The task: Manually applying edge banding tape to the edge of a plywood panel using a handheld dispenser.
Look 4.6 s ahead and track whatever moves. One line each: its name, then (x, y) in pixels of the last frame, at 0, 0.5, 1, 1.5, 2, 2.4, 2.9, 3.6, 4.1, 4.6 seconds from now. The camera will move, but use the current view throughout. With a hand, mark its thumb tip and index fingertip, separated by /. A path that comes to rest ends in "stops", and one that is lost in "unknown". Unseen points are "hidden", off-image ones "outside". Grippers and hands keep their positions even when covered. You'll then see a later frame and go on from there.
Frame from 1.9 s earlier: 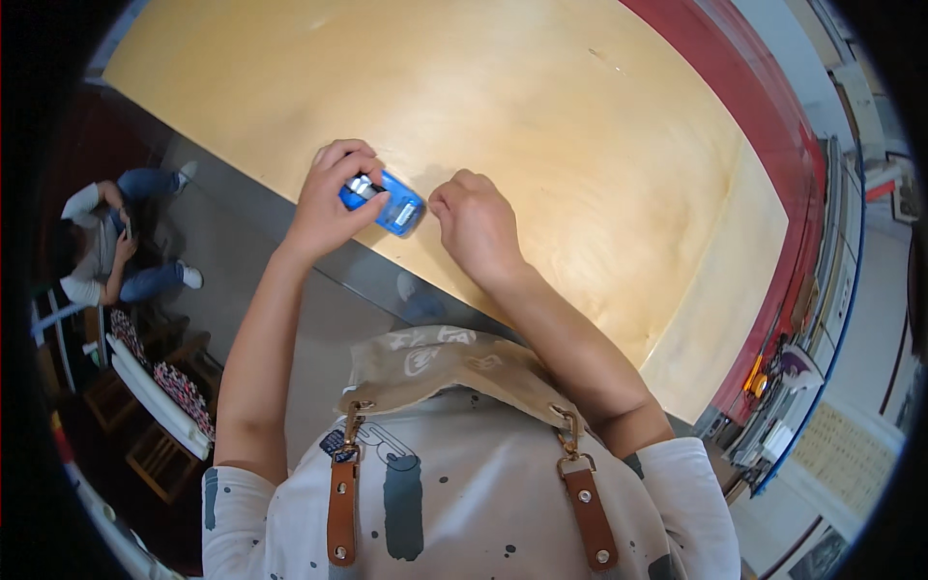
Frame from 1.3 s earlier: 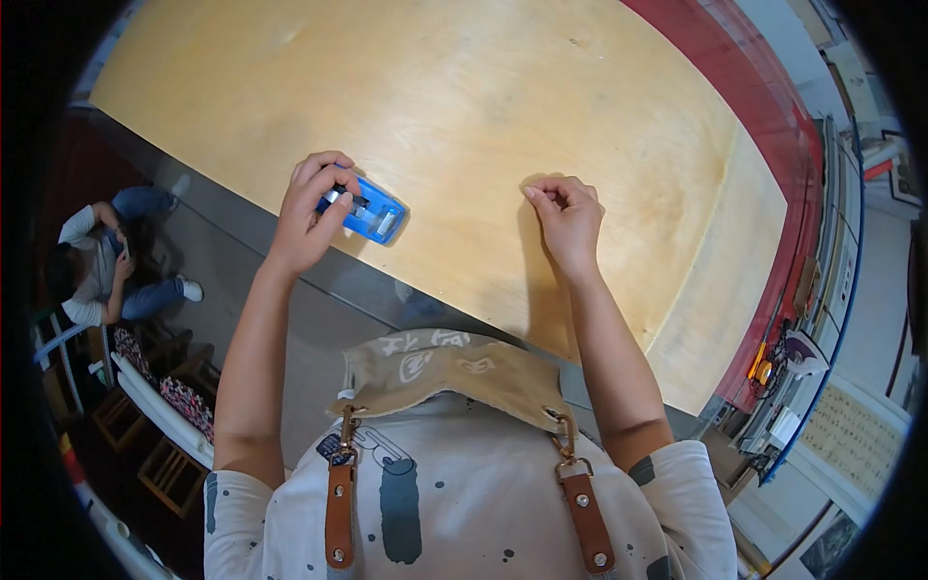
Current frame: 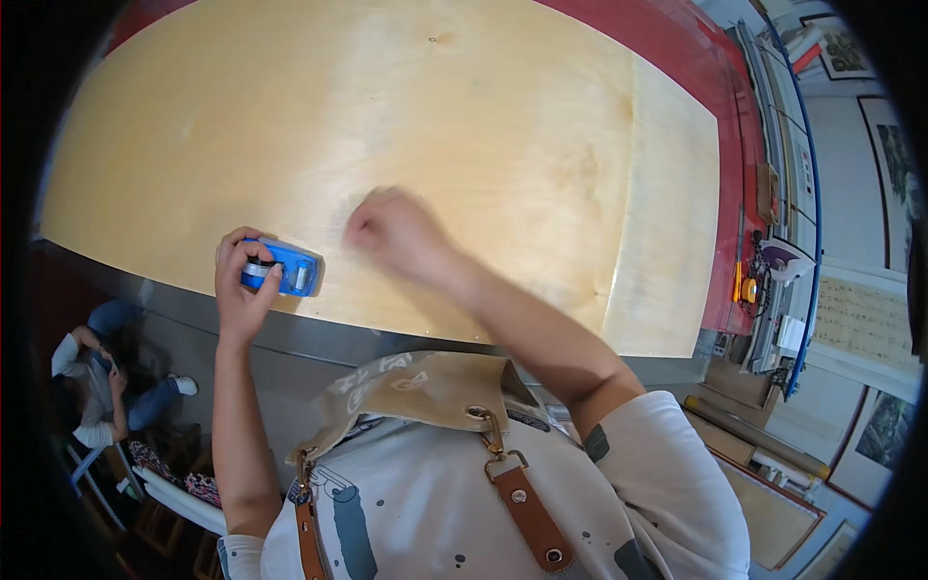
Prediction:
right hand: (360, 235)/(357, 231) (576, 155)/(579, 160) (523, 128)/(535, 137) (305, 282)/(308, 276) (350, 244)/(351, 239) (509, 127)/(516, 130) (414, 139)/(420, 145) (331, 274)/(330, 270) (458, 111)/(465, 113) (440, 101)/(453, 107)

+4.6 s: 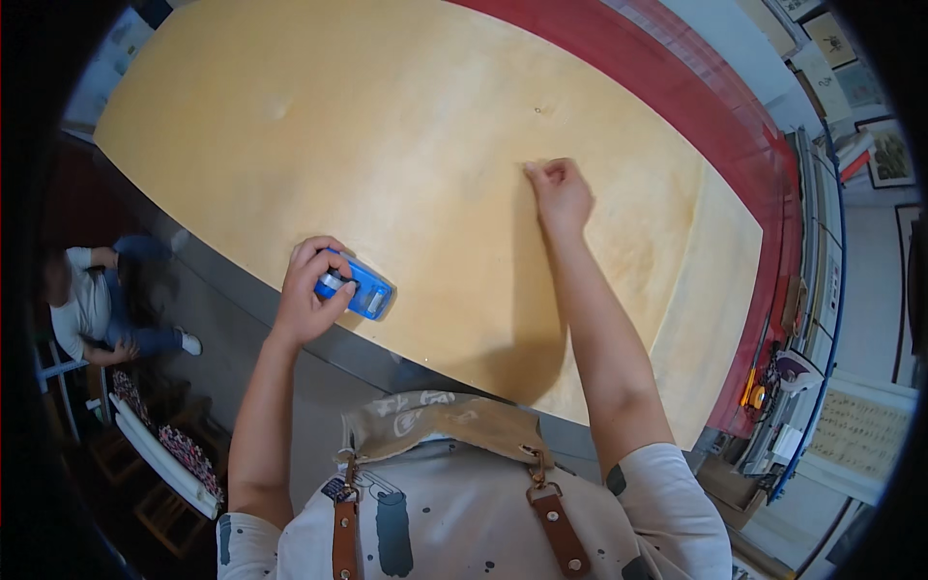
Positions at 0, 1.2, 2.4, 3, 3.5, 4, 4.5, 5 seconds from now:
left hand: (347, 289)/(341, 276) (352, 288)/(342, 276) (340, 283)/(346, 276) (360, 290)/(350, 275) (346, 281)/(337, 266) (335, 272)/(337, 265) (340, 269)/(341, 263) (353, 280)/(343, 267)
right hand: (530, 169)/(539, 178) (561, 138)/(564, 141) (376, 305)/(375, 298) (415, 281)/(416, 274) (491, 152)/(499, 151) (430, 170)/(436, 181) (373, 296)/(376, 289) (427, 134)/(432, 135)

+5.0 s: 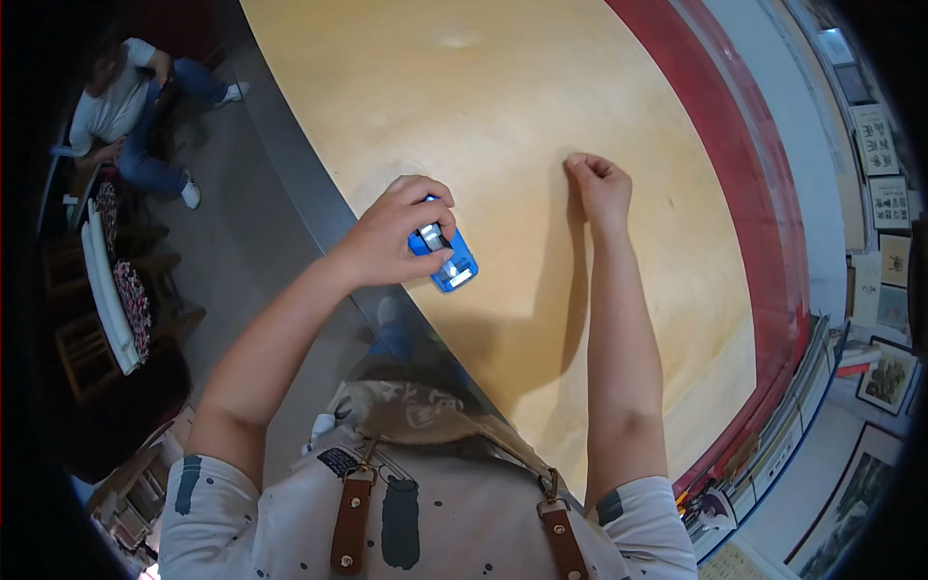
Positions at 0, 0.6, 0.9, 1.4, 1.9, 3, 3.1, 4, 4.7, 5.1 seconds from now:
blue tape dispenser: (444, 251) (444, 252) (447, 251) (450, 248) (405, 191) (406, 193) (406, 193) (372, 140) (375, 139) (360, 108)
left hand: (441, 256)/(440, 237) (447, 258)/(447, 238) (448, 235)/(452, 232) (450, 248)/(452, 230) (401, 186)/(399, 168) (406, 186)/(403, 170) (406, 188)/(405, 170) (367, 117)/(372, 116) (374, 136)/(375, 118) (358, 101)/(359, 84)
right hand: (571, 159)/(571, 161) (577, 125)/(605, 135) (482, 251)/(484, 251) (486, 276)/(489, 279) (418, 275)/(425, 272) (439, 215)/(445, 216) (445, 216)/(452, 217) (374, 170)/(396, 177) (419, 158)/(427, 159) (363, 179)/(366, 175)

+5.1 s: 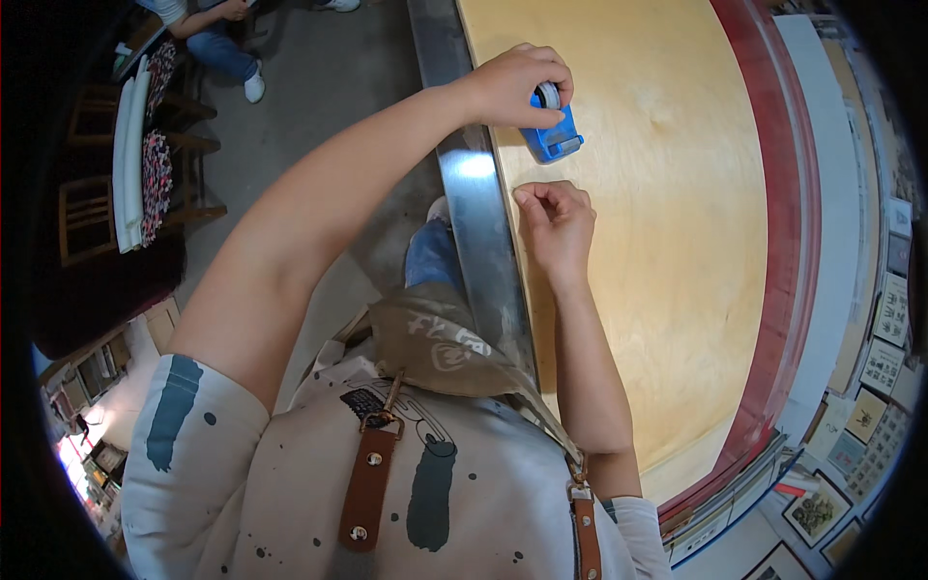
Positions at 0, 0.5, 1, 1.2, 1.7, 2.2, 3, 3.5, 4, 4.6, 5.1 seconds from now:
blue tape dispenser: (550, 125) (548, 124) (544, 129) (538, 125) (551, 108) (556, 109) (545, 107) (547, 107) (541, 101) (536, 107) (536, 108)
left hand: (553, 118)/(558, 100) (555, 110)/(555, 101) (540, 127)/(548, 109) (533, 122)/(539, 105) (547, 97)/(554, 89) (556, 92)/(560, 95) (539, 103)/(547, 88) (540, 94)/(546, 88) (539, 85)/(542, 85) (526, 102)/(538, 88) (524, 105)/(536, 89)
right hand: (520, 194)/(524, 192) (574, 144)/(574, 151) (554, 178)/(556, 184) (599, 183)/(601, 185) (620, 200)/(630, 209) (559, 132)/(562, 137) (675, 198)/(672, 201) (685, 178)/(683, 196) (536, 130)/(539, 128) (705, 185)/(703, 186) (714, 188)/(710, 194)

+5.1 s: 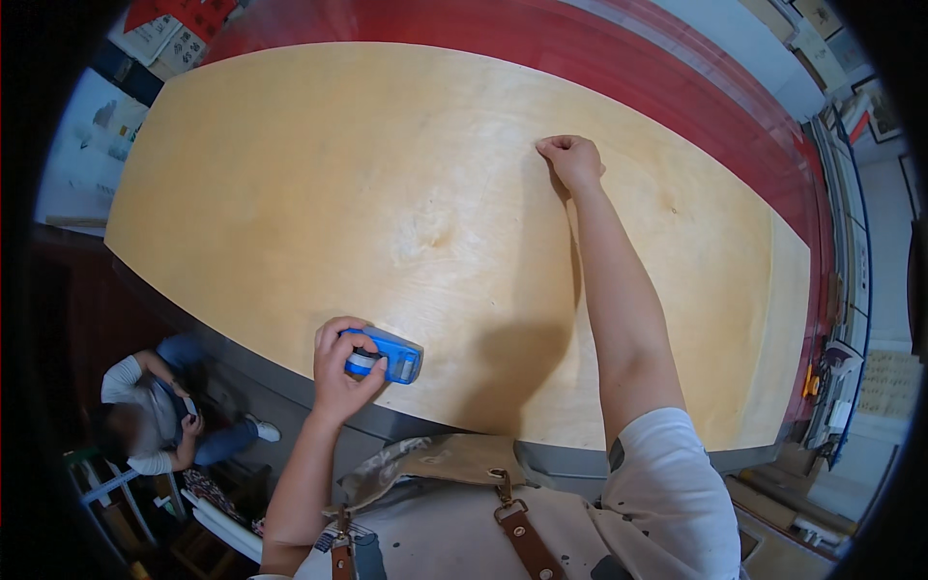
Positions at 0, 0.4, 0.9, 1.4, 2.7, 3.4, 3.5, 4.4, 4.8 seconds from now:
blue tape dispenser: (384, 355) (385, 355) (387, 355) (384, 354) (391, 354) (386, 355) (387, 354) (326, 340) (324, 341)
left hand: (379, 362)/(367, 351) (381, 365)/(368, 352) (381, 367)/(368, 354) (368, 355)/(373, 349) (391, 359)/(378, 347) (379, 350)/(380, 345) (387, 355)/(381, 346) (328, 345)/(315, 337) (323, 341)/(312, 333)
right hand: (538, 145)/(544, 150) (541, 155)/(546, 163) (540, 140)/(556, 142) (403, 359)/(407, 352) (447, 191)/(459, 184) (414, 368)/(419, 361) (427, 378)/(431, 371) (389, 176)/(401, 173) (354, 190)/(369, 197)

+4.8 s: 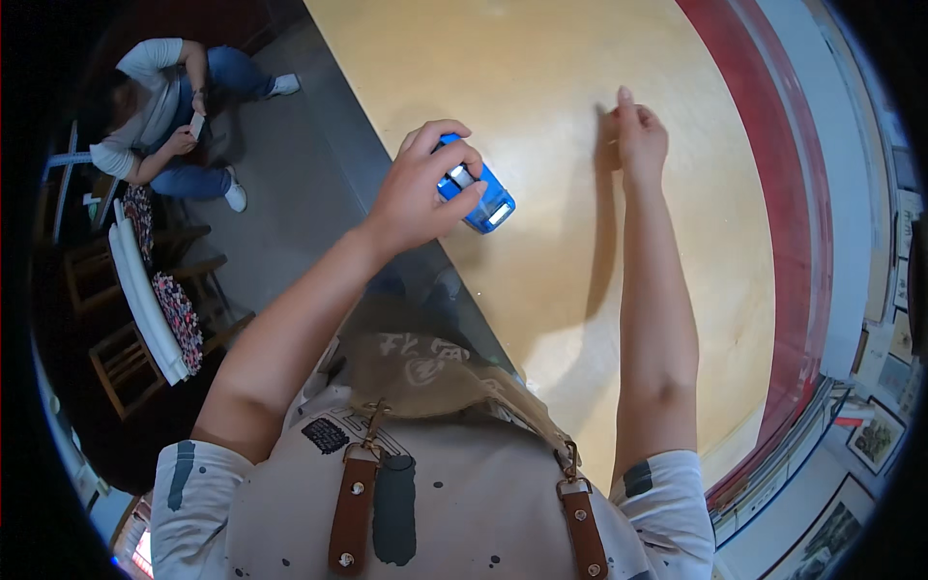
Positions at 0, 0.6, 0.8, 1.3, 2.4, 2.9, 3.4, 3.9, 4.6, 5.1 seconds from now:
blue tape dispenser: (476, 188) (474, 191) (472, 190) (468, 173) (468, 172) (453, 131) (446, 136) (444, 136) (433, 102) (422, 90)
left hand: (474, 187)/(470, 169) (473, 190)/(473, 171) (472, 189)/(472, 168) (468, 168)/(468, 147) (469, 168)/(470, 147) (446, 126)/(449, 104) (446, 127)/(446, 110) (443, 116)/(451, 113) (431, 99)/(431, 78) (420, 87)/(420, 69)
right hand: (604, 103)/(602, 118) (507, 226)/(507, 224) (527, 228)/(528, 226) (485, 292)/(492, 287) (498, 202)/(501, 204) (461, 238)/(465, 238) (452, 206)/(470, 202) (472, 155)/(476, 149) (441, 201)/(447, 201) (430, 179)/(447, 177)

